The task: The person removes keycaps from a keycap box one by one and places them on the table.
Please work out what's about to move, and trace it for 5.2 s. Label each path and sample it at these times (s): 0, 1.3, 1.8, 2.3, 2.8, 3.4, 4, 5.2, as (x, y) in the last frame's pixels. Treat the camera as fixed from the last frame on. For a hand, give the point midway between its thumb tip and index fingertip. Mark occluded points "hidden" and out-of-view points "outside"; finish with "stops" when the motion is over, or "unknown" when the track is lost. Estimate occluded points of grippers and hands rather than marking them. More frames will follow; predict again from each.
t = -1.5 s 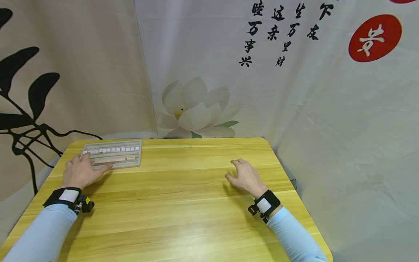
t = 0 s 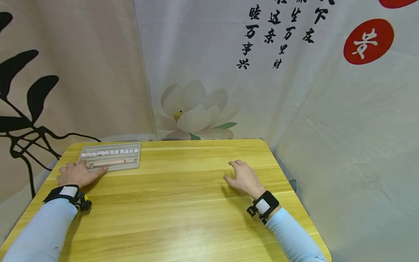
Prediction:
gray keycap box: (109, 156) (123, 160) (131, 161) (139, 163) (150, 165) (163, 166) (176, 165) (184, 164)
white keycap: (83, 155) (98, 157) (106, 157) (114, 158) (126, 161) (140, 161) (152, 161) (160, 160)
white keycap: (88, 155) (104, 156) (111, 157) (119, 158) (131, 161) (145, 161) (157, 161) (165, 160)
white keycap: (94, 154) (109, 156) (116, 157) (124, 158) (136, 160) (149, 160) (161, 160) (169, 160)
left hand: (92, 165) (106, 168) (114, 169) (122, 170) (133, 173) (146, 172) (158, 173) (158, 163)
right hand: (224, 169) (222, 171) (219, 171) (218, 169) (217, 170) stops

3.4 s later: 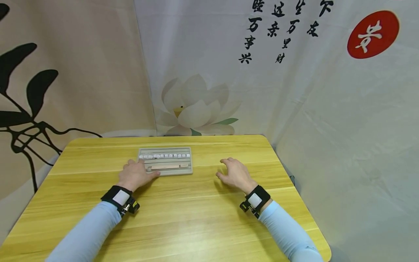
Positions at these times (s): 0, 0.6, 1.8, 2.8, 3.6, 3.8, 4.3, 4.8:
gray keycap box: (164, 162) (177, 161) (185, 160) stops
white keycap: (141, 157) (153, 157) (161, 156) (161, 157) (162, 157) (161, 157) stops
white keycap: (146, 156) (158, 157) (166, 156) (166, 160) stops
white keycap: (151, 156) (163, 156) (170, 156) (170, 160) stops
left hand: (147, 168) (159, 169) (159, 159) (159, 156) (159, 156) (159, 156) (158, 159) (158, 162)

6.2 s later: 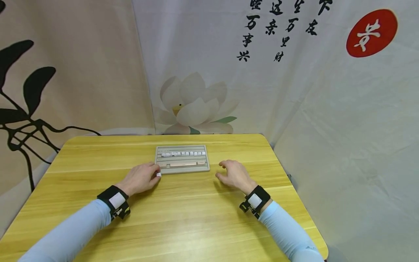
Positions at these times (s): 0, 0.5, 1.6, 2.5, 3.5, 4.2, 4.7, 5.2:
left hand: (157, 175) (156, 179) (156, 175) (160, 158) stops

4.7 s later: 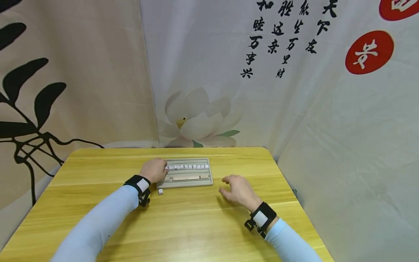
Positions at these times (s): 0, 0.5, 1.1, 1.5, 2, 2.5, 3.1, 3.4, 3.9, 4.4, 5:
white keycap: (167, 167) (167, 168) (166, 168) (165, 165) (164, 168) (162, 174) (162, 180) (163, 182) (167, 187) stops
left hand: (164, 170) (164, 169) (164, 169) (164, 165) (162, 169) (160, 176) (161, 182) (161, 184) (165, 189) stops

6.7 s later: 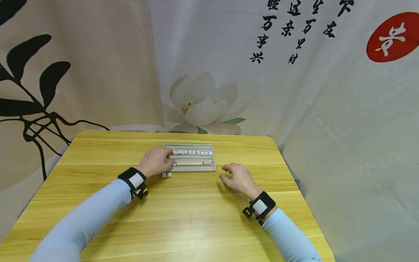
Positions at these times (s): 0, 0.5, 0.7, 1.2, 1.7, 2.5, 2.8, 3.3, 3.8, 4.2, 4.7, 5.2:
white keycap: (175, 152) (175, 152) (175, 152) (175, 152) (174, 153) (175, 151) (175, 151) (173, 154) (173, 164) (175, 169) (177, 176) (177, 177)
left hand: (171, 158) (172, 153) (171, 152) (173, 152) (172, 154) (173, 152) (172, 153) (170, 157) (170, 167) (172, 171) (176, 177) (176, 178)

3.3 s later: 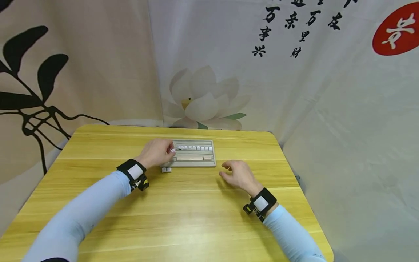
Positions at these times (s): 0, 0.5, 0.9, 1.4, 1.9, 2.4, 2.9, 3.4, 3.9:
white keycap: (173, 150) (173, 160) (175, 165) (177, 171) stops
left hand: (170, 153) (170, 162) (173, 166) (176, 173) (176, 174) (173, 173) (172, 171) (171, 162) (172, 150)

